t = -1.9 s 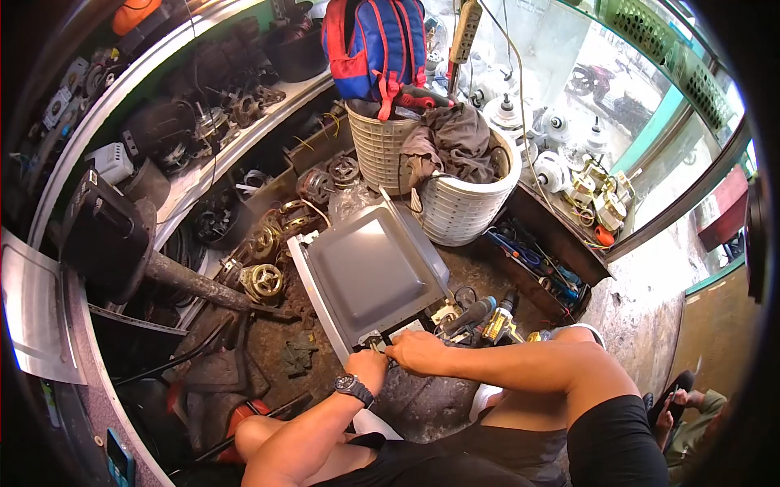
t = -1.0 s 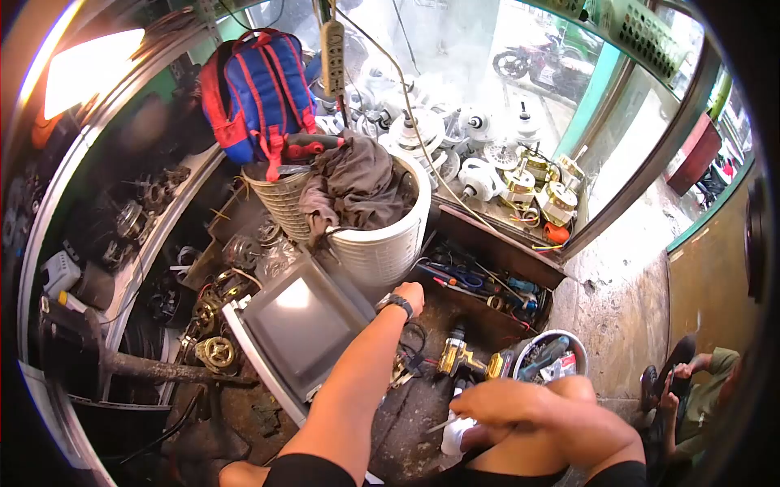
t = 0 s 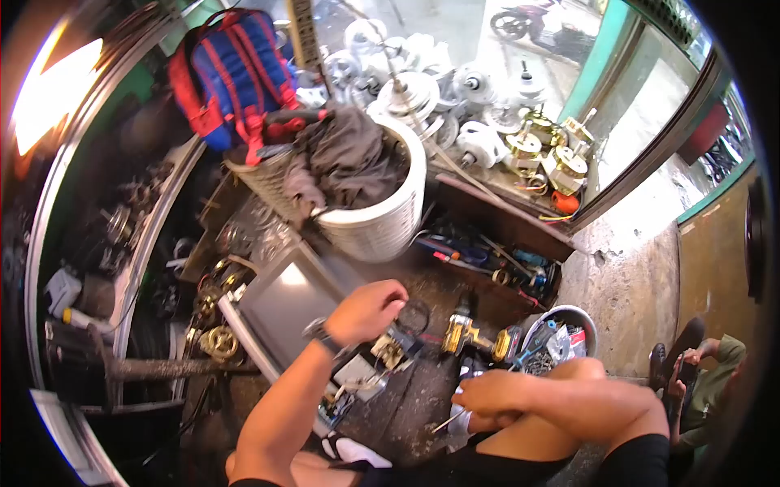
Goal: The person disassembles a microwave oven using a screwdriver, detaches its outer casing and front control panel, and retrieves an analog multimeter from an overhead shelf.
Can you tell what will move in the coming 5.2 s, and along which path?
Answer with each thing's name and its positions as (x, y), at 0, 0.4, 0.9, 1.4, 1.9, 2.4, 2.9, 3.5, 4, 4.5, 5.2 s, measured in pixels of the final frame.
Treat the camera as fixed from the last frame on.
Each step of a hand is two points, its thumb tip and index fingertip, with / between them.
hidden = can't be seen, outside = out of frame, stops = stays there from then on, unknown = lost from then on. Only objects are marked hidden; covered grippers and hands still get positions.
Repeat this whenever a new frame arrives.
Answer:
grey microwave oven without casing: (299, 323) (299, 323) (312, 331) (317, 323) (316, 325) (313, 326) (317, 315) (305, 336) (363, 416) (341, 395) (300, 363)
microwave front control panel: hidden (316, 425) (314, 424) (325, 413) (325, 418) (318, 418) (323, 410) (304, 426) outside (297, 462) (261, 419)
long screwdriver with blue handle: (451, 420) (429, 388) (435, 369) (459, 372) stops
left hand: (403, 305)/(402, 298) (306, 405)/(273, 390) (318, 408)/(307, 390) (316, 411)/(316, 404) (282, 405)/(306, 399) (315, 403)/(293, 390) (322, 407)/(284, 392) (302, 408)/(273, 390) (298, 481)/(279, 445) (227, 434)/(242, 414) (203, 384)/(222, 376)
right hand: (476, 414)/(462, 400) (438, 399)/(431, 395) (433, 368)/(444, 354) (348, 420)/(350, 402) (338, 430)/(350, 405) (426, 370)/(446, 352) (410, 357)/(395, 342) (394, 374)/(398, 341) (400, 399)/(411, 349) (347, 366)/(352, 321) (330, 330)/(328, 304)

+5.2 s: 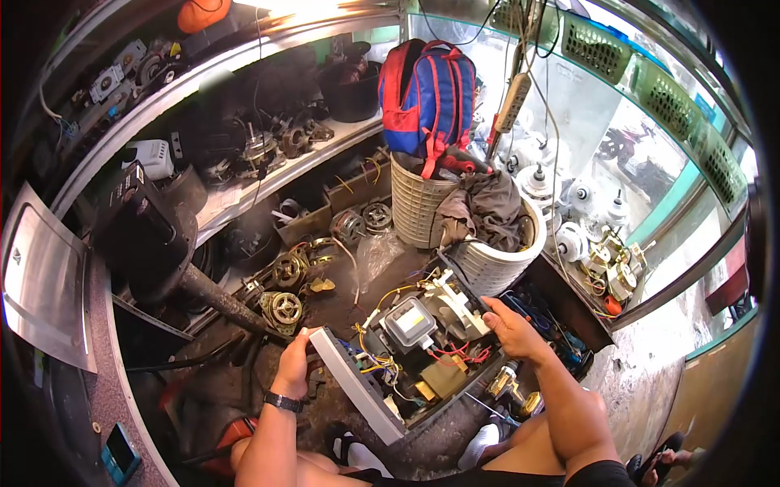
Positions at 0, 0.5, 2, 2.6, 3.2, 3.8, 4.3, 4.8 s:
microwave front control panel: (356, 385) (358, 388) (372, 374) (358, 380) (353, 387) (354, 393) (351, 412) (347, 410)
left hand: (302, 330)/(323, 332) (314, 336)/(328, 334) (339, 370)/(323, 331) (387, 425)/(361, 393) (334, 418)/(291, 374) (319, 327)/(325, 328) (306, 352)/(303, 354) (314, 363)/(302, 361)
right hand: (486, 318)/(481, 302) (486, 315)/(480, 300) (486, 316)/(483, 303) (472, 336)/(487, 306) (414, 446)/(418, 409) (399, 438)/(405, 422) (394, 456)/(404, 415) (388, 477)/(395, 444)

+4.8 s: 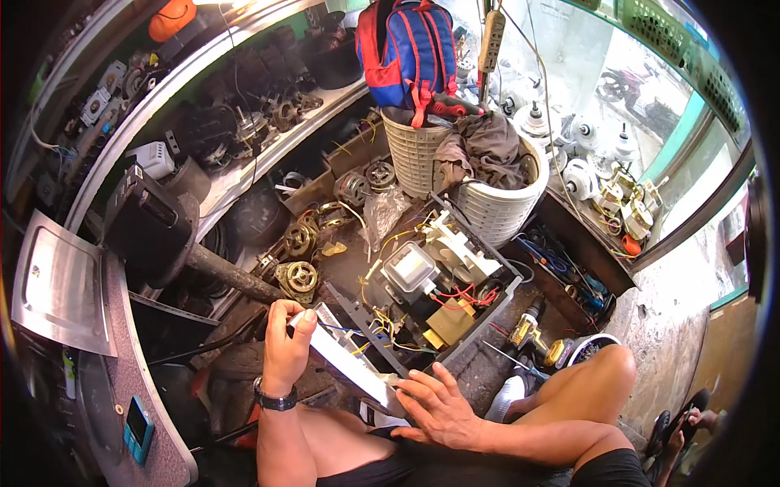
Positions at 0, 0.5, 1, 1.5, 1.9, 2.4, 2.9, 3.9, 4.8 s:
microwave front control panel: (351, 363) (349, 370) (345, 385) (338, 384) (357, 384) (327, 360) (344, 357) (350, 345) (342, 343)
left hand: (311, 315)/(302, 316) (318, 326)/(304, 318) (322, 328)/(299, 335) (288, 310)/(302, 315) (307, 338)/(315, 349) (367, 413)/(375, 417) (375, 411)/(392, 409) (301, 307)/(293, 295) (304, 298)/(315, 301)
right hand: (396, 433)/(401, 396) (390, 447)/(384, 411) (388, 447)/(384, 408) (388, 453)/(379, 406) (416, 424)/(393, 380) (297, 289)/(303, 292) (300, 320)/(315, 304) (455, 344)/(449, 326) (474, 332)/(466, 318)

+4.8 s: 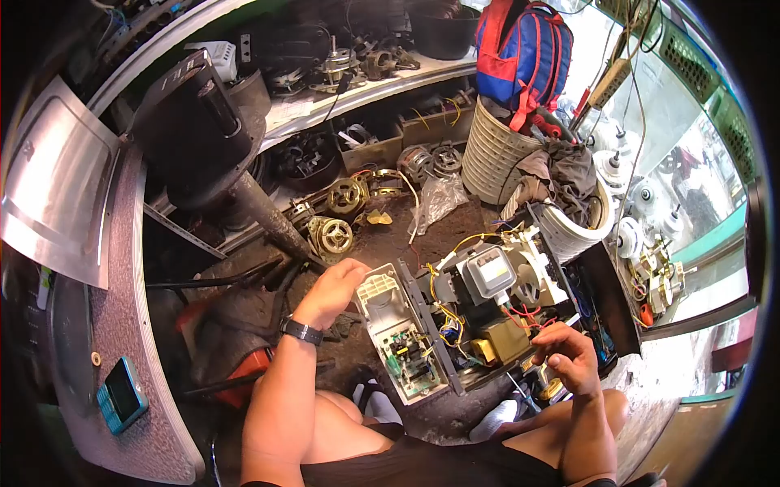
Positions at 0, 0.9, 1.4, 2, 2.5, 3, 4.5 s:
microwave front control panel: (400, 334) (403, 333) (395, 308) stops
left hand: (362, 269)/(371, 275) (367, 261)/(373, 260) (361, 239)/(364, 240) (369, 236)/(370, 236) (382, 235)/(384, 236) (379, 240)/(381, 236) (370, 251)/(373, 234)
right hand: (550, 360)/(541, 342) (531, 401)/(516, 386) (512, 434)/(495, 426) (571, 408)/(549, 389) (588, 392)/(563, 367) (563, 389)/(538, 373) (563, 400)/(540, 383)

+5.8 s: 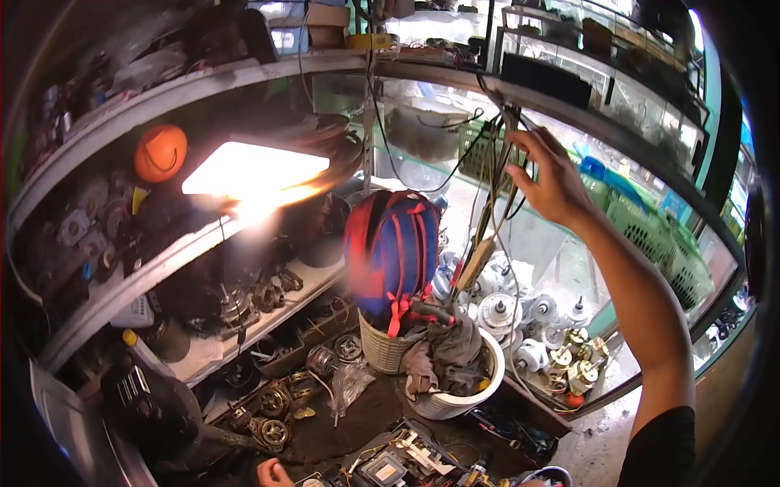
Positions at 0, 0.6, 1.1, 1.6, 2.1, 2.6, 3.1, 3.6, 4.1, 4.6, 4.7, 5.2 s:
analog multimeter in orange box: hidden (430, 55) (430, 55) (434, 46) (431, 13) (480, 59) (436, 392) outside outside (390, 477) (387, 475) (315, 465)
red test probe lead: hidden hidden hidden (439, 33) (440, 2) (483, 47) (446, 370) (402, 461) outside (451, 475) (474, 477) outside
left hand: (277, 464)/(275, 459) (155, 22)/outside (174, 66)/(190, 33) (174, 67)/(189, 41) (174, 66)/(190, 38) (177, 58)/(194, 33) (321, 451)/(317, 441) outside outside outside/(363, 472) outside/(357, 470) (294, 473)/(306, 464)
right hand: (515, 167)/(515, 137) (438, 84)/(446, 62) (427, 52)/(438, 38) (440, 39)/(438, 34) (452, 9)/outside (533, 65)/(532, 33) (467, 422)/(477, 408) outside outside outside/(446, 484) (482, 486)/(474, 480) (481, 486)/(480, 483)

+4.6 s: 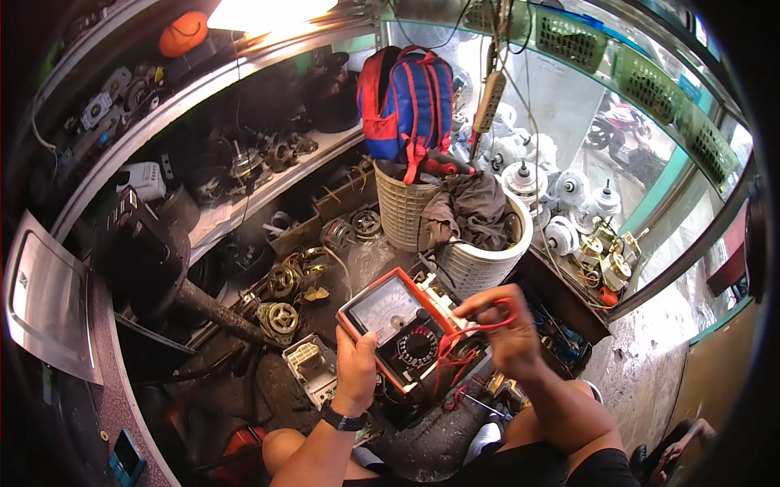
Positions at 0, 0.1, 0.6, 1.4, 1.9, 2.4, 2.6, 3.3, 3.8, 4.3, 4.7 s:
analog multimeter in orange box: (400, 331) (396, 326) (307, 309) (353, 313) (356, 308) (311, 307) (311, 309) (327, 301) (339, 308) stops
red test probe lead: (478, 329) (510, 318) (485, 372) (405, 425) stops
left hand: (371, 334)/(363, 313) (365, 330)/(356, 309) (275, 306)/(292, 297) (316, 308)/(342, 294) (311, 308)/(337, 293) (272, 314)/(281, 300) (277, 317)/(287, 302) (308, 312)/(316, 299) (320, 317)/(328, 307) (318, 312)/(327, 301) (317, 312)/(324, 300)
right hand: (479, 313)/(473, 307) (525, 297)/(513, 289) (516, 354)/(515, 350) outside outside (508, 425)/(510, 409) (582, 446)/(572, 454) outside outside outside outside

